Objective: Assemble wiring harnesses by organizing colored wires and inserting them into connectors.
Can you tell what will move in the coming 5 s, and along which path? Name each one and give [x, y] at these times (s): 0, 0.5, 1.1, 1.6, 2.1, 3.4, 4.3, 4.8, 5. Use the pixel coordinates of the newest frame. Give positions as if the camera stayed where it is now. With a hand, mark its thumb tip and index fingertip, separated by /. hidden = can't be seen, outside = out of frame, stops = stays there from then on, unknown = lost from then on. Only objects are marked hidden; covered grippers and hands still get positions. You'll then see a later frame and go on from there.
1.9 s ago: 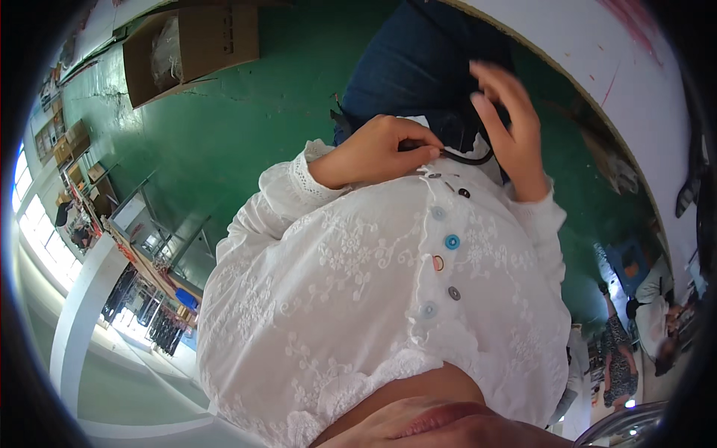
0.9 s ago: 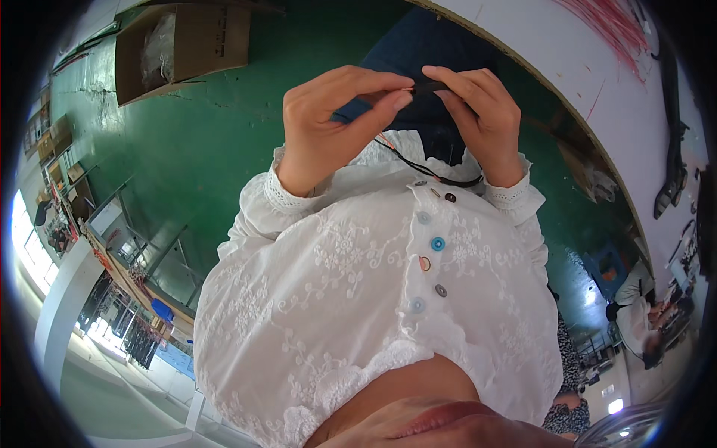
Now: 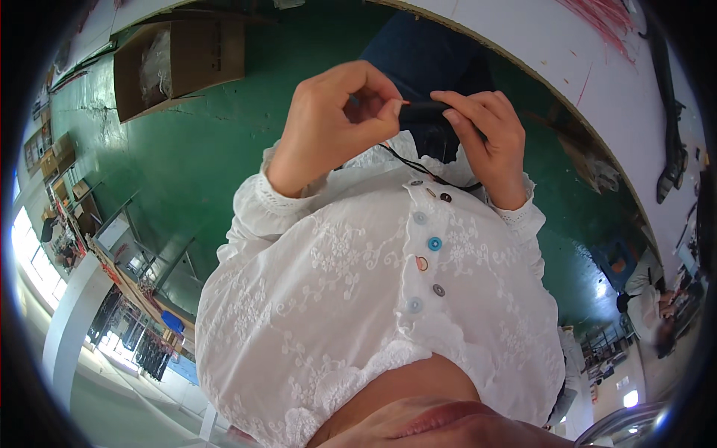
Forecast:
black-sleeved wire harness: [448, 184] [453, 185] [457, 187] [462, 192] [463, 194] [447, 109] [470, 58] [467, 58] [470, 68]
left hand: [398, 107]/[387, 98] [404, 127]/[391, 135] [408, 115]/[377, 127] [422, 95]/[434, 66] [426, 102]/[440, 92] [379, 70]/[359, 103] [459, 84]/[488, 62] [448, 66]/[470, 63] [449, 73]/[468, 75]
right hand: [451, 114]/[441, 95] [452, 126]/[440, 110] [459, 131]/[452, 110] [465, 103]/[444, 90] [456, 113]/[432, 106] [461, 127]/[474, 113] [469, 91]/[454, 76] [520, 88]/[520, 62] [506, 84]/[504, 64]

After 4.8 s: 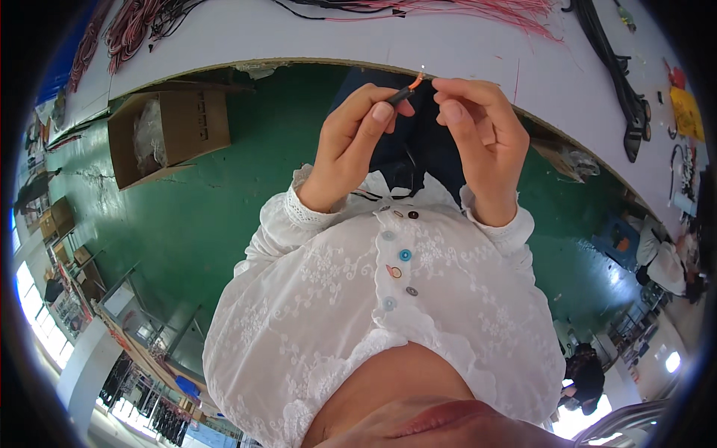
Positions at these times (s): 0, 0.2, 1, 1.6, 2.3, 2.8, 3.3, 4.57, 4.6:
black-sleeved wire harness: [399, 96] [402, 104] [423, 118] [418, 111] [429, 130] [437, 113] [433, 105] [437, 110] [436, 110]
left hand: [385, 107]/[404, 99] [386, 113]/[404, 109] [410, 124]/[418, 120] [405, 119]/[414, 122] [414, 134]/[417, 131] [424, 121]/[424, 115] stops
right hand: [444, 107]/[438, 85] [431, 107]/[426, 91] [458, 100]/[446, 97] [446, 114]/[434, 106] [446, 135]/[450, 127] [458, 120]/[464, 110] [450, 113]/[452, 103] [459, 115]/[453, 100] [457, 116]/[454, 102]

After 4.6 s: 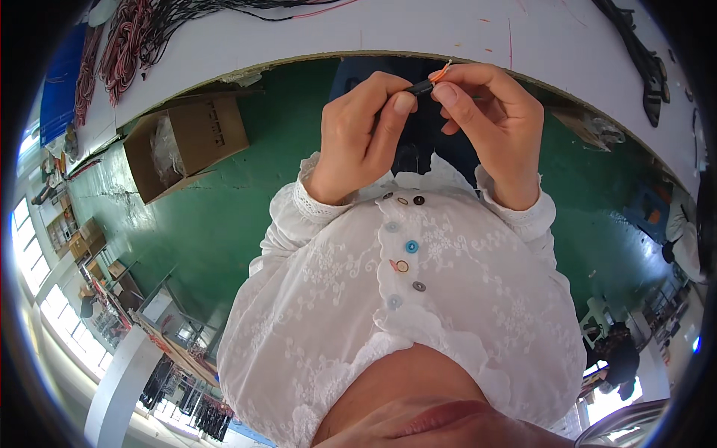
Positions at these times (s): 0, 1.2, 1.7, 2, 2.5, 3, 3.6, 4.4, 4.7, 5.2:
black-sleeved wire harness: [420, 87] [432, 90] [434, 94] [436, 91] [447, 73] [413, 35] [494, 70] [500, 65] [496, 63] [502, 71]
left hand: [409, 96]/[409, 97] [420, 99]/[420, 101] [422, 104]/[421, 104] [423, 100]/[425, 103] [424, 95]/[421, 77] [330, 83]/[343, 96] [455, 99]/[464, 57] [491, 79]/[495, 65] stops
right hand: [441, 90]/[437, 76] [456, 96]/[455, 85] [453, 96]/[449, 85] [455, 93]/[456, 87] [495, 73]/[494, 67] [591, 36]/[580, 27] [563, 65]/[556, 55] [540, 67]/[529, 52] [535, 61]/[528, 52] [566, 61]/[550, 53]

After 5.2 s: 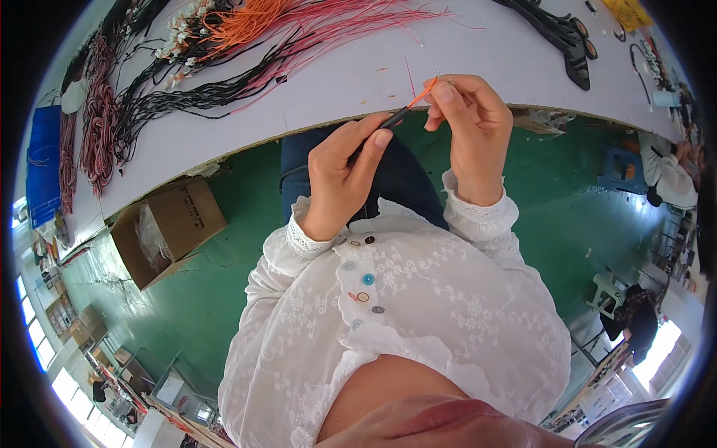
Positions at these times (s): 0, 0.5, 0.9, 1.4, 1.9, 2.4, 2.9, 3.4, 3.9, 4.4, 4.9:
black-sleeved wire harness: [391, 121] [397, 125] [399, 135] [422, 141] [343, 142] hidden hidden hidden hidden hidden hidden
bundle of black and pink wires: [224, 91] [224, 91] [224, 91] [224, 91] [224, 91] [224, 91] [224, 91] [224, 91] [211, 105] [229, 128] [217, 117]
left hand: [384, 133]/[385, 117] [389, 138]/[388, 122] [387, 159]/[368, 157] [379, 176]/[361, 177] [249, 224]/[247, 216] [90, 37]/[92, 30] [135, 28]/[134, 30] [223, 133]/[222, 114] [210, 135]/[211, 123] [228, 138]/[218, 122] [161, 158]/[156, 154]
right hand: [440, 88]/[428, 86] [432, 97]/[409, 96] [528, 70]/[523, 68] [597, 66]/[599, 67] [536, 8]/[523, 3] unknown

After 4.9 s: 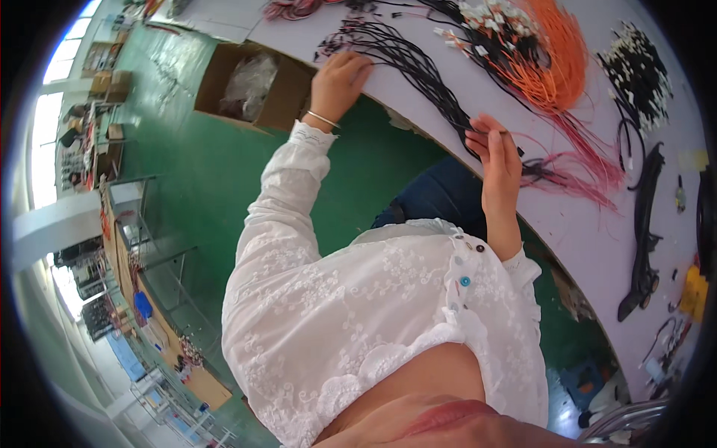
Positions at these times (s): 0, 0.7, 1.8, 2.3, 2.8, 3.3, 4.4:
bundle of black and pink wires: [454, 110] [479, 122] [456, 100] [468, 116] [474, 86] stops
single black and pink wire: hidden hidden hidden [478, 85] hidden [483, 162] [481, 205]
left hand: [366, 65]/[365, 57] [384, 95]/[391, 88] [313, 50]/[302, 29] [450, 114]/[462, 97] [438, 84]/[443, 73] [521, 223]/[531, 215] [411, 206]/[413, 204]
right hand: [499, 133]/[481, 124] [480, 143]/[475, 135] [479, 123]/[465, 94] [485, 86]/[492, 84] unknown

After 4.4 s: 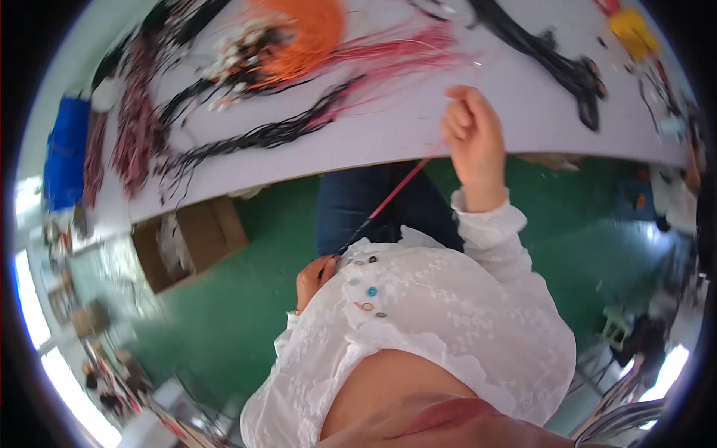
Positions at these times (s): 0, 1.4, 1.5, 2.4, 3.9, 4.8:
single black and pink wire: [371, 218] [347, 226] [328, 232] [339, 226] [323, 201] [323, 203]
orange wire with white connector: hidden [314, 104] [320, 120] [345, 235] [327, 206] [323, 207]
left hand: [334, 261]/[335, 256] [328, 213]/[327, 211] [344, 252]/[343, 248] [331, 201]/[325, 171] [322, 166]/[337, 156] [349, 181]/[350, 168]
right hand: [479, 95]/[452, 93] [356, 140]/[333, 149] [349, 135]/[326, 144] [357, 176]/[346, 192] [336, 170]/[316, 169] [355, 168]/[348, 158]

